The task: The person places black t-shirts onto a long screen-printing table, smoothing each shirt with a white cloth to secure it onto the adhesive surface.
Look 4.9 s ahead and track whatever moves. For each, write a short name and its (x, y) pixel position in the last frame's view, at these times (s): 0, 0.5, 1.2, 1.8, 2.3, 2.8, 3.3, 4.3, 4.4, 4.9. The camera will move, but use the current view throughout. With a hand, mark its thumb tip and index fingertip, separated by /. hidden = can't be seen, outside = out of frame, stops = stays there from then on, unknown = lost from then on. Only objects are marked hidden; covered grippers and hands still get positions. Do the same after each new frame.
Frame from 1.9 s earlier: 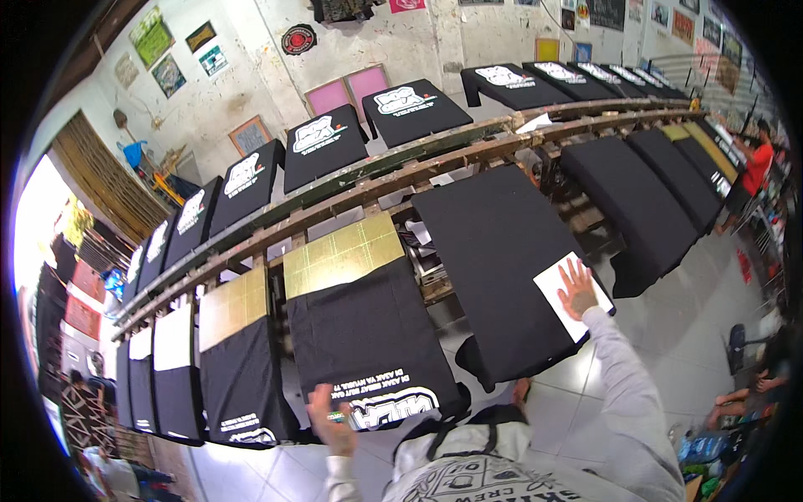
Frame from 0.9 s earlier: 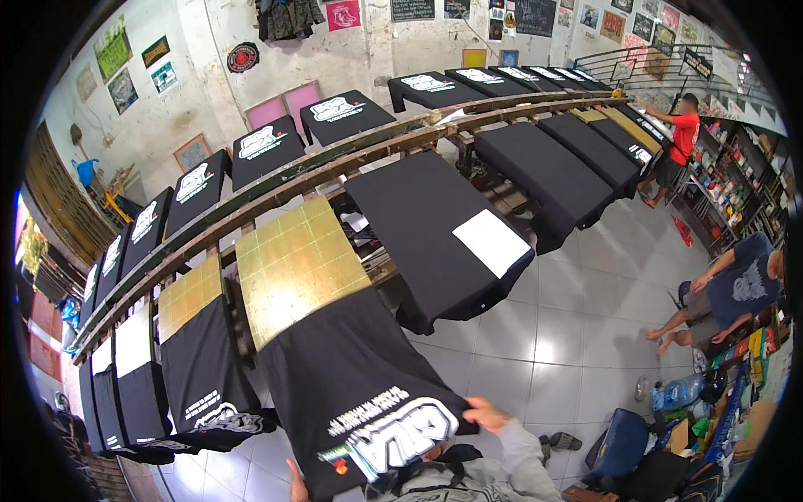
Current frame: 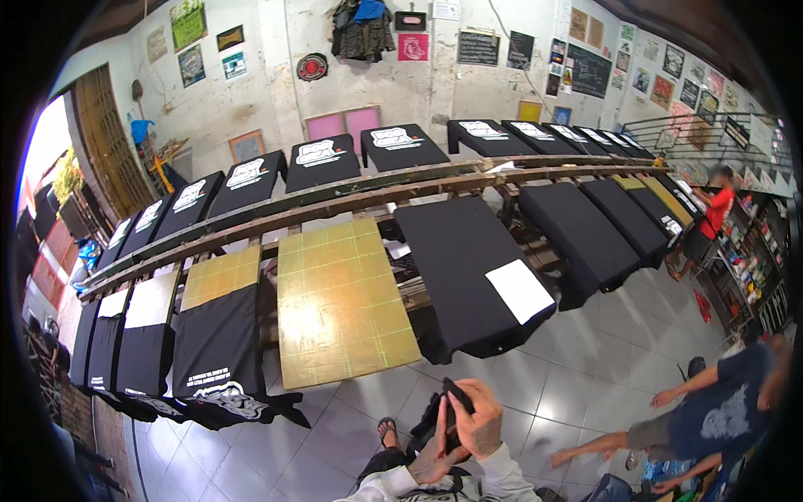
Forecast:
black t-shirt with white print: (442, 414) (482, 336) (339, 179) (322, 144) (339, 174) (348, 201) (409, 411) (351, 380) (346, 364) (342, 314)
left hand: (466, 444)/(443, 405) (372, 368)/(375, 356) (181, 61)/(180, 75) unknown
right hand: (453, 398)/(456, 388) (678, 291)/(651, 286) (556, 90)/(557, 55) (577, 51)/(558, 37) (590, 26)/(574, 18) (590, 41)/(560, 21) (673, 268)/(661, 273) (419, 330)/(424, 333) (418, 319)/(422, 321) (384, 223)/(389, 230)

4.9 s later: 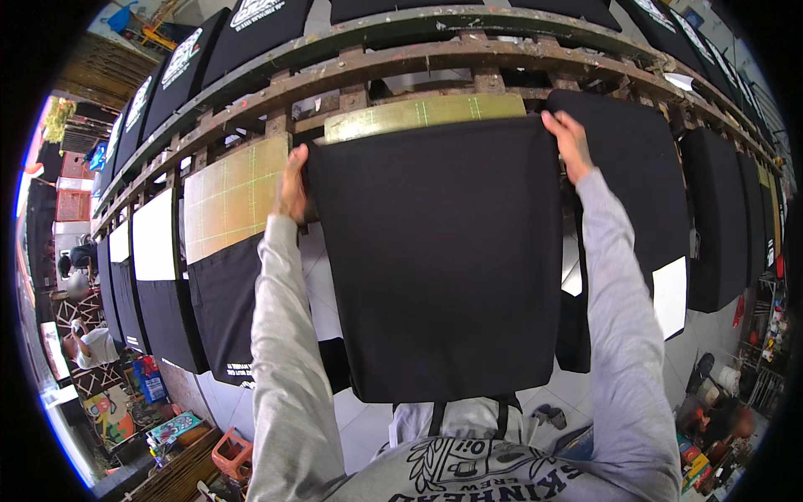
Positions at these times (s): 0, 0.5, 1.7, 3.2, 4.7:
black t-shirt with white print: (442, 257) (444, 249) (432, 221) (445, 222) (442, 244)
left hand: (295, 154)/(304, 155) (320, 99)/(314, 103) (332, 354)/(342, 346) (334, 361)/(346, 351) (407, 408)/(407, 402)
right hand: (539, 116)/(541, 128) (528, 74)/(530, 81) (553, 324)/(538, 318) (571, 319)/(559, 310) (500, 387)/(510, 385)

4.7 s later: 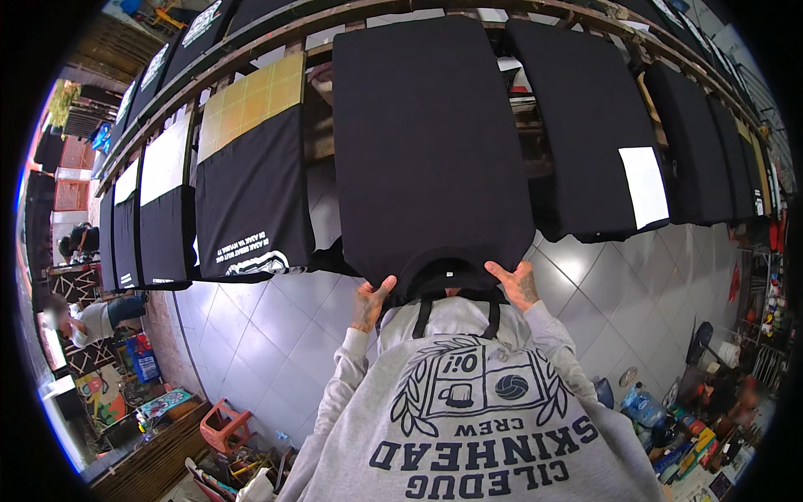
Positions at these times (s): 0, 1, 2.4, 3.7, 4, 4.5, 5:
black t-shirt with white print: (429, 148) (431, 150) (419, 148) (421, 118) stops
white square cloth: (644, 186) (644, 186) (644, 186) (644, 186) (644, 186) (641, 183) (588, 187)
left hand: (393, 280)/(394, 281) (394, 283)/(393, 286) (365, 285)/(359, 278) (448, 272)/(437, 271) (444, 273)/(434, 271) (420, 305)/(413, 300) (359, 305)/(359, 300)
right hand: (490, 267)/(501, 271) (489, 270)/(504, 276) (503, 283)/(504, 277) (614, 73)/(615, 69) (621, 74)/(622, 72) (641, 152)/(657, 143) (584, 166)/(593, 147)

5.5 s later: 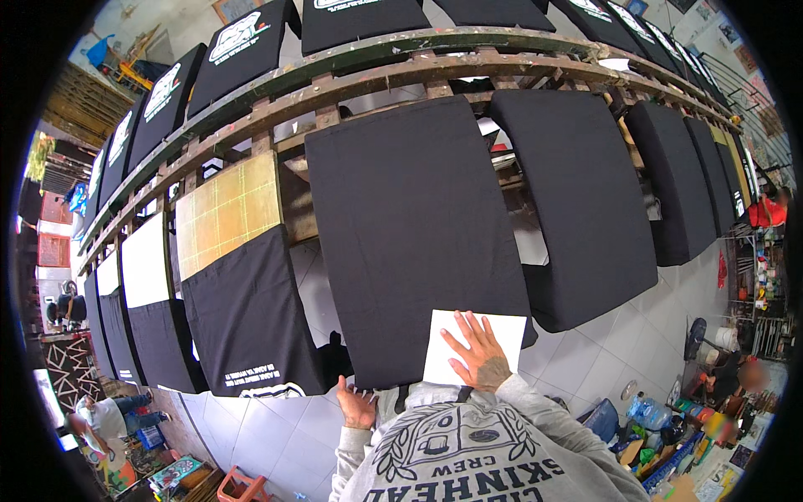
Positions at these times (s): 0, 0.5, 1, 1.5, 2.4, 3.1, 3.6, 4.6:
white square cloth: (474, 349) (481, 216) (404, 354) (372, 273) (394, 328) (435, 234) (475, 311) (490, 321)
left hand: (337, 378)/(354, 380) (347, 401)/(368, 396) (409, 379)/(384, 350) (402, 277)/(380, 239) (421, 333)/(404, 296) (462, 254)/(462, 207) (492, 337)/(498, 296) (515, 331)/(509, 291)
right hand: (450, 362)/(444, 331) (468, 242)/(459, 204) (390, 385)/(367, 358) (368, 319)/(353, 284) (377, 337)/(370, 299) (398, 294)/(399, 253) (410, 340)/(415, 301) unknown

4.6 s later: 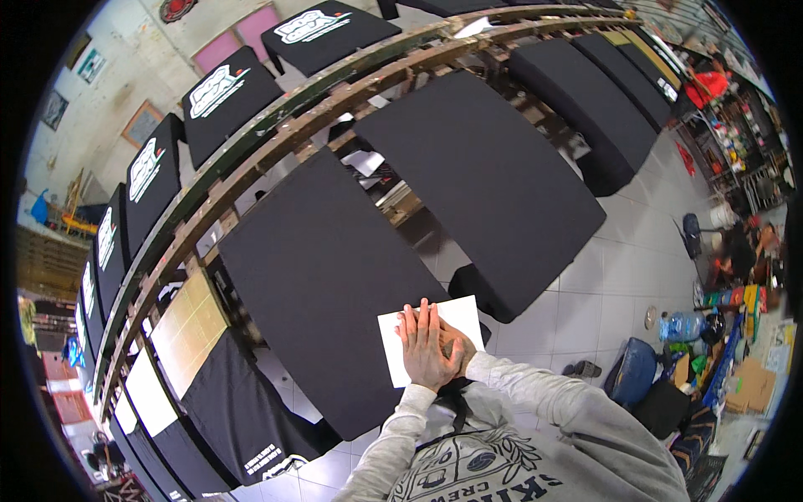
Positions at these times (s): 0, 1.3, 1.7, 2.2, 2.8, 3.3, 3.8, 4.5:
black t-shirt with white print: (245, 414) (245, 414) (245, 414) (245, 414) (245, 414) (245, 414) (245, 414) (264, 403)
white square cloth: (432, 340) (390, 298) (381, 346) (401, 352) (419, 346) (429, 336) (423, 344) (393, 367)
left hand: (459, 340)/(433, 306) (417, 291)/(385, 261) (412, 344)/(385, 312) (264, 459)/(242, 446) (239, 471)/(229, 462) (225, 470)/(221, 458) (222, 466)/(221, 453) (281, 488)/(279, 477)

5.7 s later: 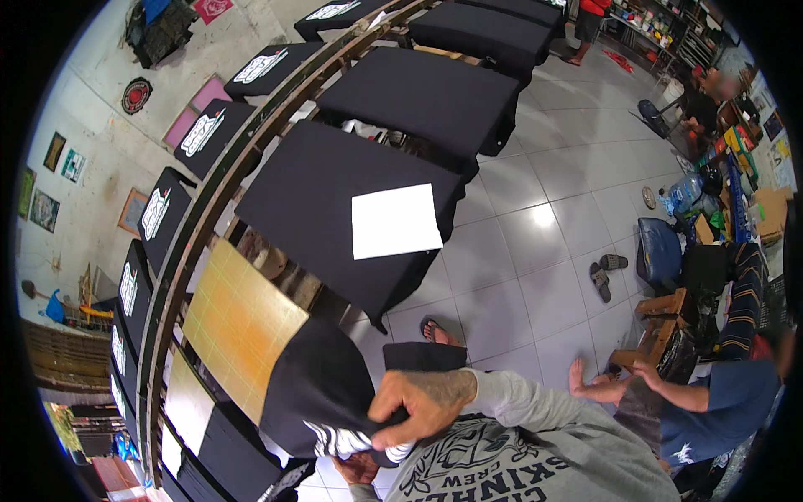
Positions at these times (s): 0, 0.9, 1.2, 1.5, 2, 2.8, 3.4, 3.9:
black t-shirt with white print: (320, 389) (357, 345) (388, 320) (414, 352) (432, 378) (356, 468) (302, 477) (262, 469)
left hand: (327, 447)/(354, 429) (344, 310)/(353, 316) (357, 266)/(361, 282) (372, 285)/(368, 305) (447, 412)/(418, 422) (411, 476)/(403, 468) outside outside
right hand: (382, 440)/(402, 426) (426, 301)/(419, 312) (454, 261)/(443, 277) (457, 275)/(457, 285) (395, 387)/(365, 389) (372, 479)/(367, 465) (341, 463)/(321, 463) (218, 411)/(225, 400)

